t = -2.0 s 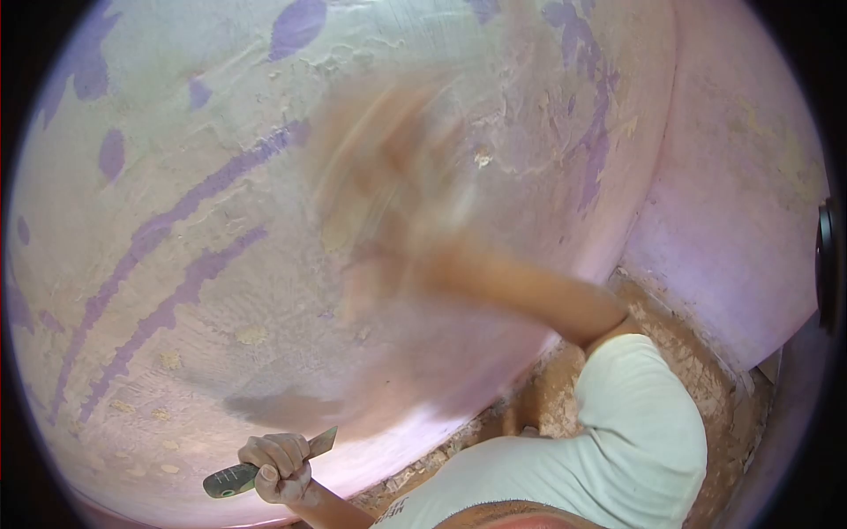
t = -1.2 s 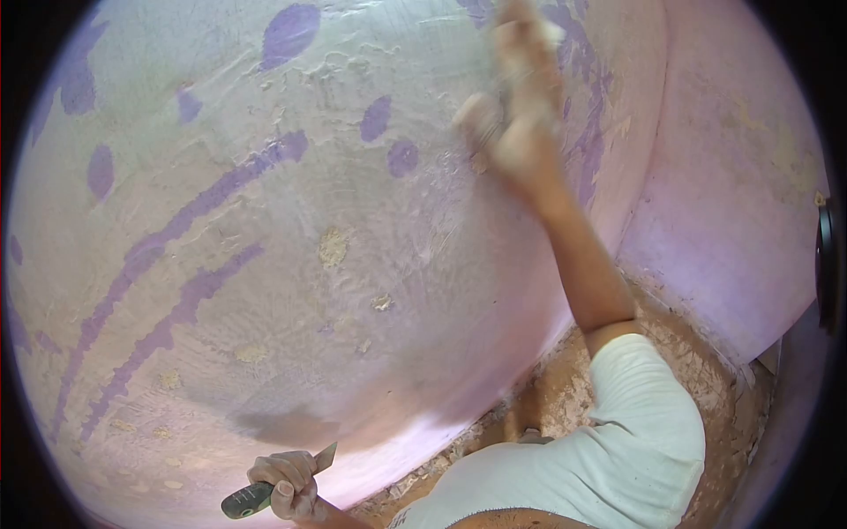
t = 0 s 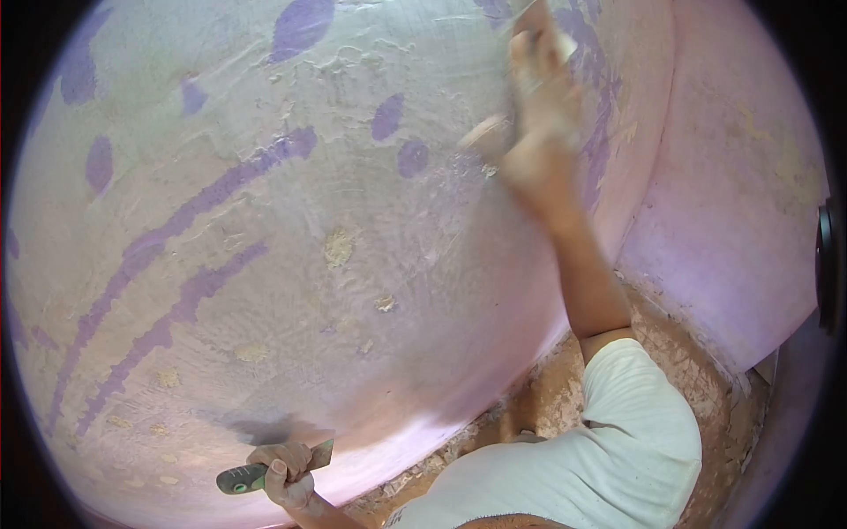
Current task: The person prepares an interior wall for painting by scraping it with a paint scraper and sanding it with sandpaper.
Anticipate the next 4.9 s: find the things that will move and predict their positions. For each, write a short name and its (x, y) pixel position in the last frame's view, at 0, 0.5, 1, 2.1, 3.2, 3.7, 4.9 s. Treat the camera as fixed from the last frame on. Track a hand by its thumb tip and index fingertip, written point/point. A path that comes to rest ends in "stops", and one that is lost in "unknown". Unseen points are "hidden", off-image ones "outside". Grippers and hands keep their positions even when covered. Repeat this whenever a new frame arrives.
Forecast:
green-handled paint scraper: hidden (323, 479) (409, 505) outside outside outside (452, 473)
reddish-brown sandpaper sheet: (540, 37) (318, 359) (505, 93) (386, 377) (263, 334) (335, 161) (468, 418)
right hand: (492, 103)/(516, 46) (409, 286)/(381, 236) (500, 166)/(499, 88) (433, 380)/(397, 384) (253, 383)/(244, 320) (274, 253)/(334, 103) (488, 392)/(480, 401)

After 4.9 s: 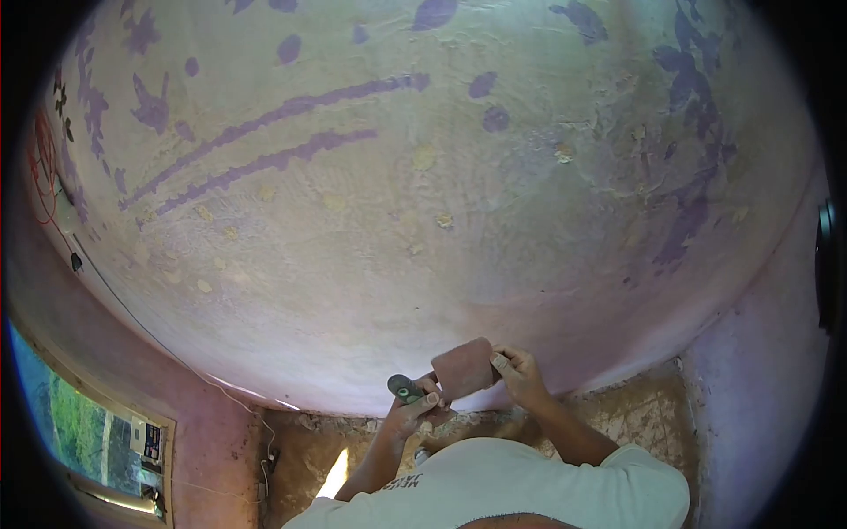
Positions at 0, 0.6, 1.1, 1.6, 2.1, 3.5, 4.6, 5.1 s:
green-handled paint scraper: (420, 401) (504, 392) (603, 344) (659, 336) (643, 372) (623, 327) (623, 336) (626, 324)
reddish-brown sandpaper sheet: (464, 368) (491, 352) (463, 366) (453, 371) (461, 309) (564, 260) stops
left hand: (434, 396)/(438, 398) (515, 388)/(499, 359) (486, 400)/(467, 372) (449, 388)/(452, 376) (473, 324)/(426, 300) (560, 272)/(576, 253) (559, 277)/(572, 256) (563, 288)/(566, 257)
right hand: (493, 356)/(483, 360) (504, 416)/(503, 383) (601, 340)/(607, 328) (661, 323)/(660, 322) (638, 379)/(642, 365) (618, 315)/(616, 322) (621, 322)/(615, 327) (623, 313)/(618, 320)

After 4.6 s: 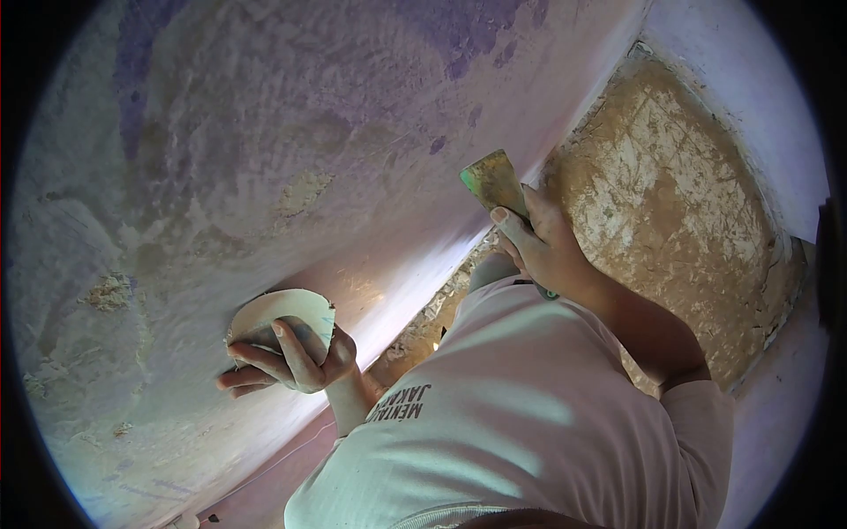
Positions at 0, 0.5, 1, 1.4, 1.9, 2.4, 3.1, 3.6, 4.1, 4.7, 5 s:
green-handled paint scraper: (513, 222) (502, 211) (499, 208) (502, 206) (505, 207) (519, 196) (560, 195) (510, 196) (513, 212) (507, 204) (512, 198)
left hand: (310, 306)/(274, 315) (324, 328)/(275, 315) (330, 332)/(277, 312) (337, 337)/(281, 315) (331, 336)/(280, 314) (320, 318)/(273, 311) (307, 311)/(254, 316) (301, 307)/(265, 314) (320, 321)/(267, 314) (330, 331)/(271, 315) (328, 331)/(273, 315)
right hand: (491, 206)/(490, 211) (480, 202)/(483, 211) (480, 203)/(477, 204) (482, 195)/(481, 198) (482, 196)/(485, 204) (497, 184)/(494, 190) (548, 185)/(543, 190) (489, 190)/(492, 194) (487, 199)/(487, 206) (484, 195)/(487, 208) (487, 190)/(492, 204)

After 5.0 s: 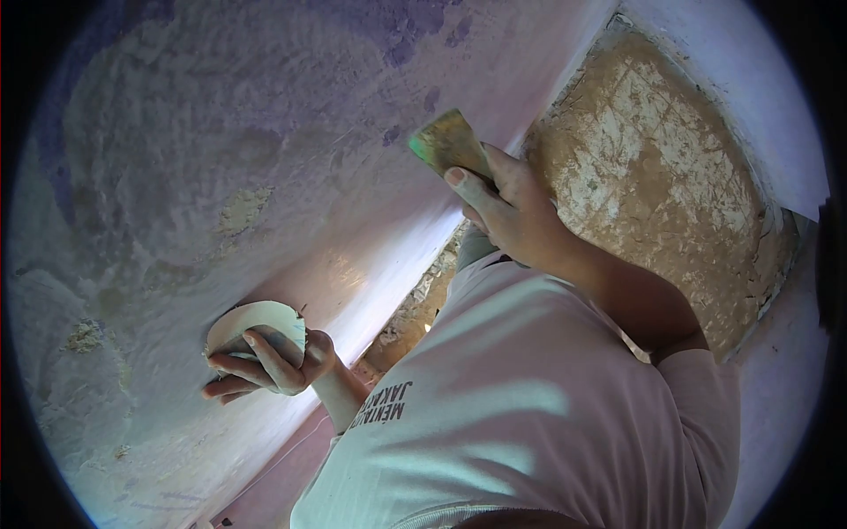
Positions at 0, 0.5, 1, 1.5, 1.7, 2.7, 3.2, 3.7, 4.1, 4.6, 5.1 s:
right hand: (448, 177)/(457, 191) (441, 168)/(451, 180) (451, 177)/(453, 187) (439, 171)/(445, 182) (452, 177)/(456, 187) (454, 179)/(455, 187) (444, 172)/(448, 180) (451, 174)/(450, 174) (438, 167)/(438, 168) (451, 173)/(453, 181) (440, 165)/(445, 179)

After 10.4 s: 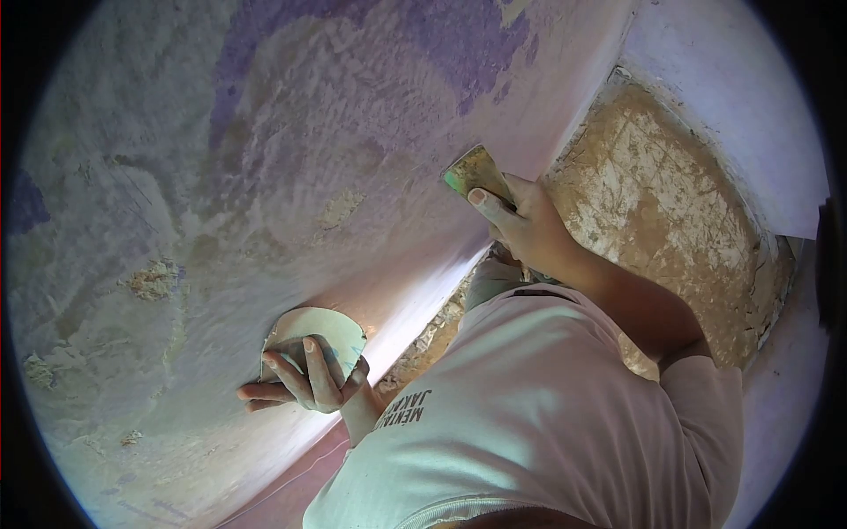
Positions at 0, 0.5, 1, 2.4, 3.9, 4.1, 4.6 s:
green-handled paint scraper: (500, 208) (509, 213) (519, 217) (510, 241) (703, 136) (679, 123) (607, 181)
reddish-brown sandpaper sheet: (314, 345) (315, 345) (314, 345) (317, 348) (312, 351) (368, 365) (418, 387)
left hand: (351, 369)/(307, 330) (349, 368)/(309, 331) (348, 366)/(306, 330) (363, 373)/(314, 332) (333, 356)/(316, 346) (378, 376)/(341, 358) (430, 389)/(411, 382)
right hand: (479, 201)/(482, 214) (485, 203)/(485, 215) (492, 202)/(497, 215) (488, 226)/(491, 236) (707, 124)/(697, 106) (672, 149)/(671, 130) (605, 213)/(606, 190)

